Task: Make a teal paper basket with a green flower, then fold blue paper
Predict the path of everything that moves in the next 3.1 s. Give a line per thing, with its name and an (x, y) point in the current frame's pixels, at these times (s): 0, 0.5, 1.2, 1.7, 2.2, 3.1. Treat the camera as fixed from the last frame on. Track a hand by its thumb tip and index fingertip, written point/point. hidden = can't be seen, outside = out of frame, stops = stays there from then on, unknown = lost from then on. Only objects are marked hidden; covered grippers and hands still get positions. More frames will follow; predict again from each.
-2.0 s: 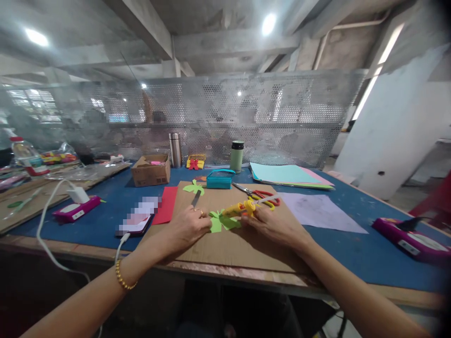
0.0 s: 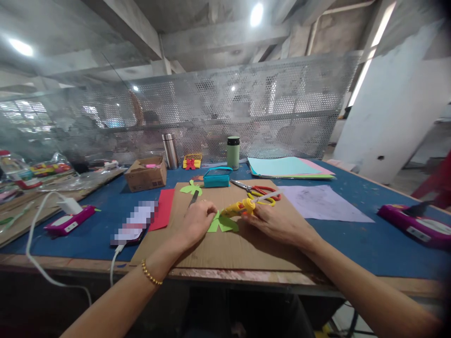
right hand: (244, 213)/(258, 219) (244, 213)/(258, 218) (245, 212)/(254, 222) (245, 213)/(255, 222) (245, 213)/(252, 221) (244, 212)/(249, 217)

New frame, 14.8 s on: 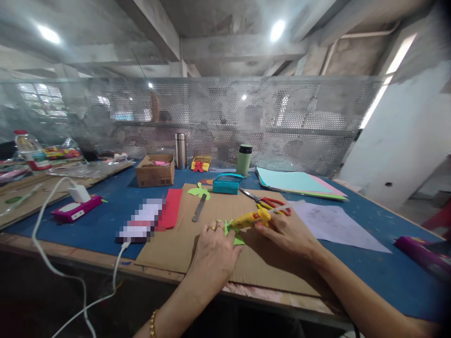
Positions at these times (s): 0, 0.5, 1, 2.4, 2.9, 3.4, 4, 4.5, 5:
yellow hot glue gun: (259, 217) (259, 217) (259, 217) (277, 204) (283, 208) (287, 212) (312, 222) (317, 224) (317, 224)
left hand: (239, 244)/(233, 234) (239, 245)/(234, 235) (239, 244)/(234, 234) (215, 223)/(210, 230) (230, 200)/(216, 213) (232, 224)/(219, 227) (226, 218)/(214, 225) (216, 214)/(215, 221) (217, 222)/(225, 222)
right hand: (256, 223)/(258, 227) (255, 222)/(256, 226) (254, 223)/(256, 228) (268, 210)/(277, 225) unknown

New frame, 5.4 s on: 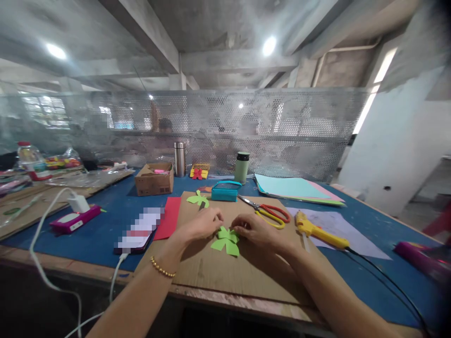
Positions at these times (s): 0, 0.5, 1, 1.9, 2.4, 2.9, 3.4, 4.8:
green paper flower with looped petals: (226, 240) (227, 234) (232, 221) (234, 223) (233, 227) stops
left hand: (220, 224)/(223, 223) (221, 226)/(227, 216) (227, 217)/(234, 208) (235, 217)/(233, 221) (234, 222)/(226, 224) (232, 223)/(229, 224) (228, 224)/(225, 225) (234, 222)/(226, 224)
right hand: (237, 229)/(231, 230) (237, 219)/(236, 224) (238, 213)/(233, 213) (241, 214)/(236, 209) (239, 215)/(234, 212) (239, 215)/(234, 218) (242, 220)/(232, 221) (240, 221)/(232, 223)

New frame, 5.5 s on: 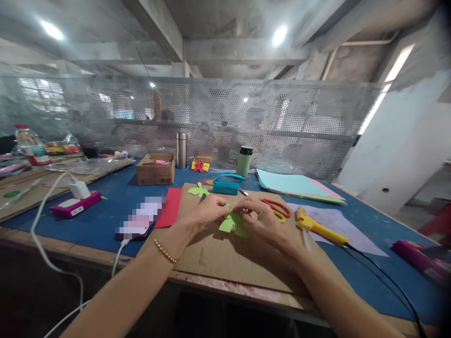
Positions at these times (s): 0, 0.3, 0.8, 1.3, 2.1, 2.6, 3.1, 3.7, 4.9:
green paper flower with looped petals: (234, 221) (234, 221) (234, 221) (234, 221) (234, 222) (235, 222) (234, 212) (238, 208) (237, 208)
left hand: (233, 214)/(230, 217) (233, 214)/(232, 217) (230, 216)/(229, 218) (231, 217)/(229, 217) (231, 216)/(227, 218) (233, 219)/(228, 218) (231, 208)/(232, 208) (237, 207)/(229, 196) (235, 217)/(233, 210)
right hand: (242, 213)/(234, 215) (242, 213)/(233, 214) (238, 213)/(235, 213) (237, 214)/(236, 213) (240, 211)/(235, 213) (239, 214)/(237, 213) (240, 203)/(237, 208) (243, 210)/(241, 209) (241, 218)/(238, 204)

